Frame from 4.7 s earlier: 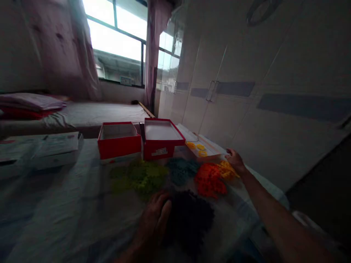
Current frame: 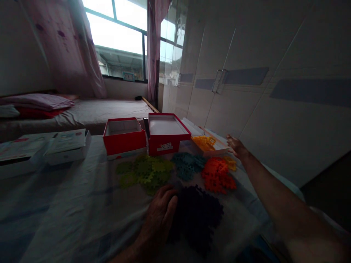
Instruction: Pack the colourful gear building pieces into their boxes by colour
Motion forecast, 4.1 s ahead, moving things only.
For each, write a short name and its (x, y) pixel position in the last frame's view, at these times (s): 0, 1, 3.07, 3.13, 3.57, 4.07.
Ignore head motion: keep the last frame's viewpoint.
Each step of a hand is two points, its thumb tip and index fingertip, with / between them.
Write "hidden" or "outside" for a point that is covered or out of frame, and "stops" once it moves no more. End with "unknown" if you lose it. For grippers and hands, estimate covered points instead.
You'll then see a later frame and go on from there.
yellow gear pieces: (230, 164) (240, 158) (204, 142) (204, 142) hidden hidden
flat red lid with white flower pattern: (168, 126) (168, 126) (244, 137) (243, 138) (217, 136) (213, 140)

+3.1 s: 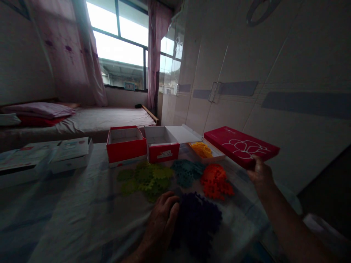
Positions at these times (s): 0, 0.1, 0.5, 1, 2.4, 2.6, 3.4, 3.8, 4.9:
flat red lid with white flower pattern: (240, 145) (238, 145) (215, 143) (211, 147) (209, 141) (210, 140) (211, 137) (215, 145) (215, 145)
red shoebox with hinged lid: (163, 145) (163, 145) (163, 145) (163, 145) (163, 145) (163, 145) (163, 145) (163, 145) (183, 143)
right hand: (252, 155)/(251, 155) (246, 157)/(245, 156) (215, 158)/(217, 151) (214, 150)/(209, 151) (200, 152)/(200, 144) (203, 153)/(204, 143) (202, 151)/(203, 144) (172, 152)/(168, 140) (199, 147)/(194, 145)

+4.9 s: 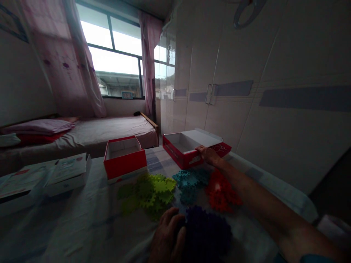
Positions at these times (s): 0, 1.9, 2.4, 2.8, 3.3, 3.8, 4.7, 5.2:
handful of orange gear pieces: (220, 188) (223, 147) (181, 150) (181, 150) (181, 150) (181, 150) (181, 150) hidden
handful of orange gear pieces: hidden (217, 195) (217, 195) (217, 195) (217, 195) (214, 195) (222, 192) (230, 167)
right hand: (200, 153)/(195, 151) (221, 139)/(224, 137) (199, 138)/(201, 135) unknown

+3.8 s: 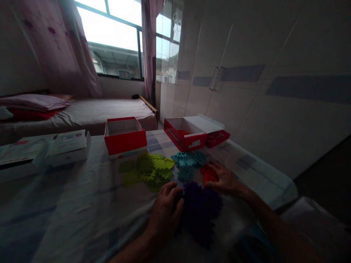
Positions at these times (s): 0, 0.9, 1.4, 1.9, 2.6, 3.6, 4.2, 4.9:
handful of orange gear pieces: (210, 174) (218, 172) (229, 149) (182, 133) (182, 133) (182, 133) (182, 133) hidden
handful of orange gear pieces: hidden (220, 186) (220, 186) (220, 186) (220, 177) (226, 180) (226, 178) (236, 158)
right hand: (205, 182)/(206, 163) (214, 173)/(212, 163) (227, 139)/(226, 136) (200, 132)/(202, 129) (218, 171)/(220, 166) (228, 189)/(221, 172) (227, 183)/(223, 166) (234, 153)/(233, 150)

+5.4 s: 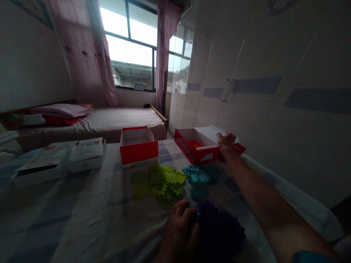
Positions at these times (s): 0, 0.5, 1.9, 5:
open red box with white interior: (138, 145) (138, 145) (138, 145) (273, 185)

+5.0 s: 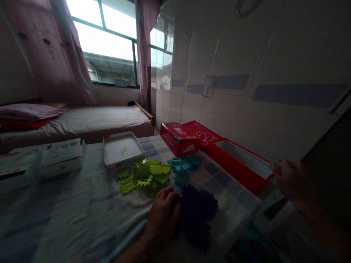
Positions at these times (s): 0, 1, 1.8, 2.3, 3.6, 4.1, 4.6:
handful of purple gear pieces: (198, 215) (192, 201) (221, 165) (237, 162) stops
handful of purple gear pieces: hidden hidden (195, 201) (195, 201) (176, 207) (175, 204) (173, 201)
left hand: (176, 204)/(180, 195) (178, 199)/(180, 191) (178, 199)/(179, 191) (177, 199)/(179, 191) (170, 192)/(172, 182) (169, 191)/(171, 183) (162, 189)/(167, 182)
right hand: (269, 165)/(271, 159) (190, 210)/(189, 190) (215, 165)/(216, 163) unknown

